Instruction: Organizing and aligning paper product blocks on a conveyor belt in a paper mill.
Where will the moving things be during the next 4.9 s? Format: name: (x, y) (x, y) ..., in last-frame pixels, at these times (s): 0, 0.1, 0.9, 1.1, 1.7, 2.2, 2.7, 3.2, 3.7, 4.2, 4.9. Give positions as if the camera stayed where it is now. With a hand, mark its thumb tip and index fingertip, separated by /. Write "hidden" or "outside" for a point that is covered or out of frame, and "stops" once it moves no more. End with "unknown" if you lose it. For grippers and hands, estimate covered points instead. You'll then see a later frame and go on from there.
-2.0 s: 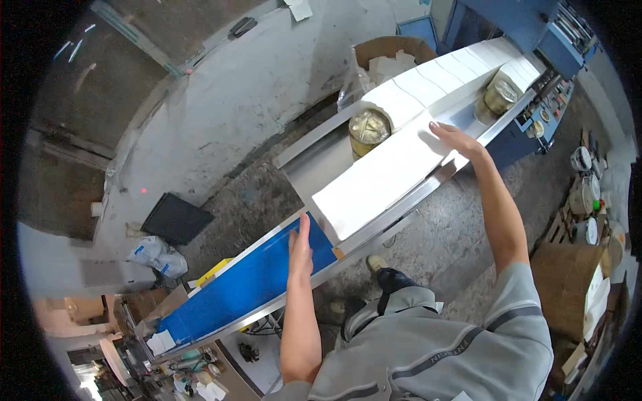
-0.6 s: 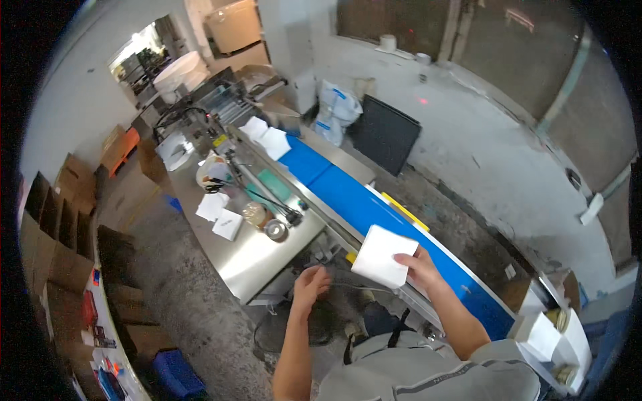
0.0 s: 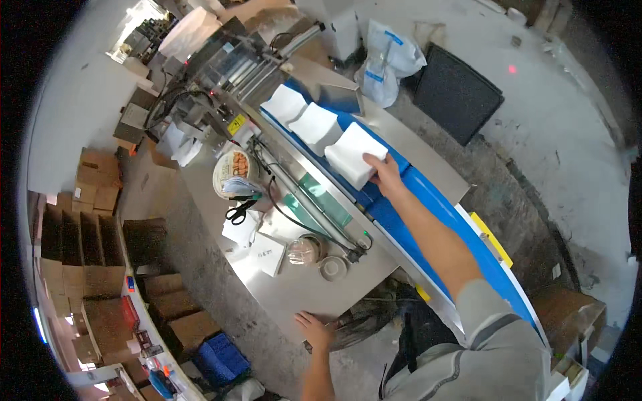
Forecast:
white napkin stack: (356, 154) (354, 160) (360, 170) stops
white napkin stack: (553, 378) (553, 378) (553, 378) (553, 378) (553, 378) (553, 378) (553, 378) (550, 375) (545, 371) (506, 386) (431, 224)
left hand: (339, 323)/(305, 313) (340, 324)/(306, 313) (343, 330)/(309, 316) (343, 331)/(309, 317) (345, 327)/(310, 315) (340, 321)/(315, 310) (492, 372)/(493, 356) (553, 383)/(547, 374) (545, 379)/(548, 365) (504, 393)/(508, 376) (393, 372)/(386, 361)
right hand: (370, 158)/(376, 152) (366, 161)/(373, 155) (349, 129)/(354, 112) (343, 142)/(347, 129) (333, 154)/(333, 151) (452, 263)/(448, 252) (538, 384)/(542, 376) (564, 397)/(561, 393) (570, 397)/(577, 387) outside/(537, 364) (444, 226)/(439, 211)

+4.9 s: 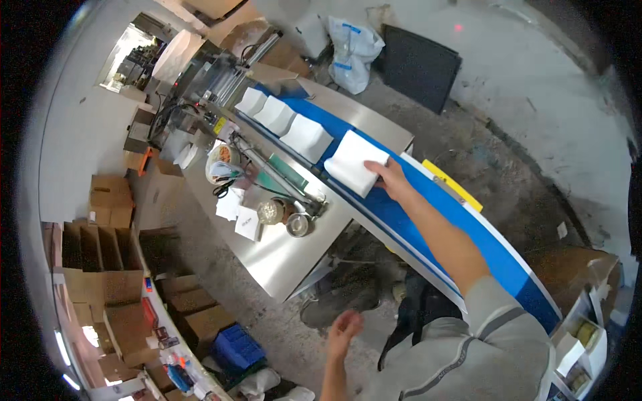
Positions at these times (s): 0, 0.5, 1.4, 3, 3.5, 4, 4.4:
white napkin stack: (356, 162) (344, 160) stops
white napkin stack: (569, 353) (569, 353) (569, 353) (569, 353) (569, 353) (565, 349) (545, 321)
left hand: (358, 319)/(353, 311) (369, 317)/(365, 307) (405, 331)/(402, 318) (386, 341)/(380, 333) (453, 336)/(456, 318) (552, 335)/(544, 322) (539, 323)/(538, 311)
right hand: (371, 164)/(374, 157) (356, 159)/(371, 155) (432, 205)/(435, 202) (385, 174)/(384, 173) (560, 327)/(564, 313) (569, 359)/(570, 350) (562, 338)/(563, 324)

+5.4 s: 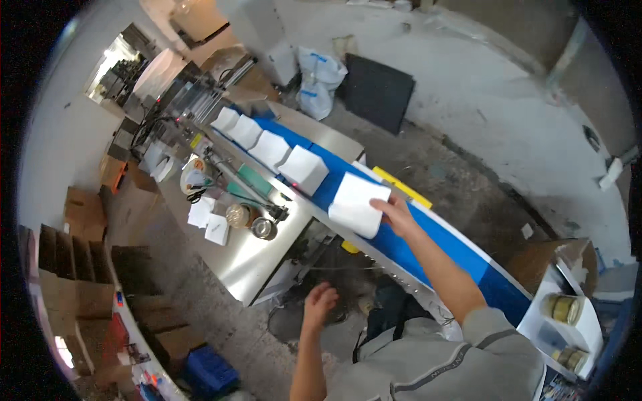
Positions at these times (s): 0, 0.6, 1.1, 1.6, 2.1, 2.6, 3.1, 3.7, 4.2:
white napkin stack: (358, 205) (335, 194) stops
left hand: (335, 291)/(333, 284) (359, 314)/(354, 307) (349, 310)/(343, 303) (393, 332)/(394, 326) (446, 369)/(447, 361) outside/(479, 399) (547, 380)/(560, 368) (548, 356)/(565, 345) (549, 357)/(567, 342)
right hand: (376, 203)/(377, 193) (347, 190)/(362, 180) (358, 192)/(368, 179) (448, 308)/(453, 293) outside/(480, 385) outside outside outside outside

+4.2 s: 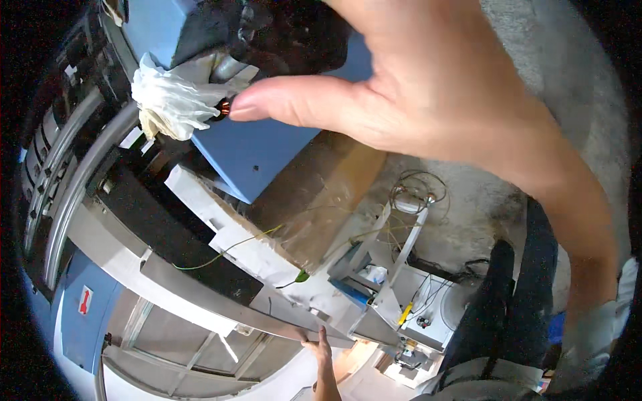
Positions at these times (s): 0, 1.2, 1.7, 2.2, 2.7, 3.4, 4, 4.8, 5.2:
tape-wrapped cylindrical weight: (311, 321) (311, 321) (311, 321) (309, 326) (300, 351) (293, 331) stops
white napkin stack: hidden hidden (295, 317) (295, 317) (294, 321) (293, 321) (323, 345) (356, 332) (371, 320)
left hand: (325, 329)/(304, 332) (331, 335)/(308, 335) (337, 353)/(336, 348) (334, 351)/(337, 344) (286, 322)/(296, 311) (295, 317)/(295, 310) (333, 344)/(327, 335) (361, 329)/(360, 319) (374, 316)/(375, 308)
right hand: (226, 85)/outside (382, 334)/(377, 324) (315, 355)/(307, 350) (315, 331)/(310, 330) (307, 359)/(289, 356) (299, 341)/(282, 337) (306, 337)/(313, 322) (296, 320)/(292, 305) (298, 320)/(294, 307)

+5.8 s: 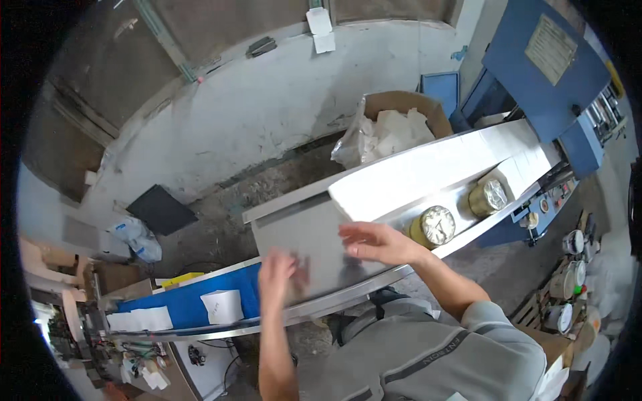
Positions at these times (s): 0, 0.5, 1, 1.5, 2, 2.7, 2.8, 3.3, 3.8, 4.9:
white napkin stack: (355, 196) (368, 189) (352, 201) (283, 247) stops
white napkin stack: (389, 183) (389, 183) (389, 183) (389, 183) (389, 183) (394, 180) (394, 179) (342, 216) (319, 222) (325, 220)
left hand: (285, 253)/(282, 248) (385, 186)/(343, 172) (354, 199)/(334, 185) (244, 250)/(257, 240) (361, 197)/(340, 199) (409, 179)/(385, 169) (405, 180)/(385, 171) (328, 223)/(313, 212) (364, 244)/(351, 226) (419, 178)/(388, 155)
right hand: (358, 250)/(349, 228) (436, 228)/(422, 210) (406, 215)/(392, 203) (406, 209)/(397, 198) (417, 216)/(403, 206) (464, 205)/(445, 192) (457, 205)/(438, 193) (441, 200)/(426, 191) (442, 198)/(427, 189) (466, 187)/(451, 177)

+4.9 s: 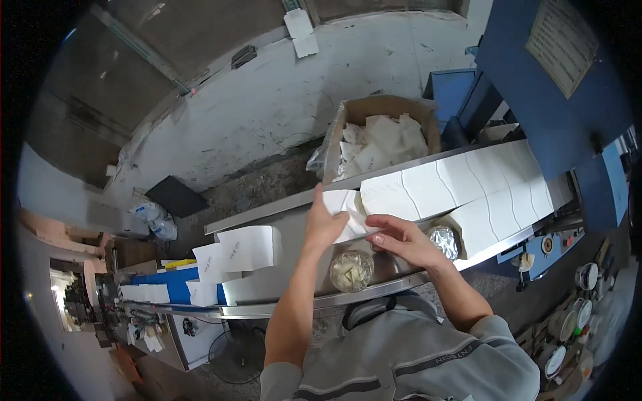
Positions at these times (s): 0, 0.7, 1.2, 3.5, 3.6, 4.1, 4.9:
tape-wrapped cylindrical weight: (352, 270) (352, 270) (352, 270) (358, 271) (361, 269) (383, 247) (412, 198)
white napkin stack: (344, 215) (284, 247) (271, 247) stops
white napkin stack: (387, 197) (387, 197) (373, 201) (320, 226) stops
white napkin stack: (426, 188) (426, 188) (426, 188) (421, 193) (422, 193) (399, 189) (369, 286)
left hand: (346, 215)/(318, 186) (314, 250)/(311, 238) (367, 197)/(339, 187) (429, 176)/(397, 155) (427, 176)/(398, 158) (376, 173)/(378, 166) (334, 281)/(347, 247)
right hand: (380, 240)/(372, 223) (378, 237)/(373, 220) (385, 244)/(378, 224) (351, 300)/(345, 259) (351, 298)/(343, 260) (385, 274)/(369, 242) (409, 246)/(386, 248)

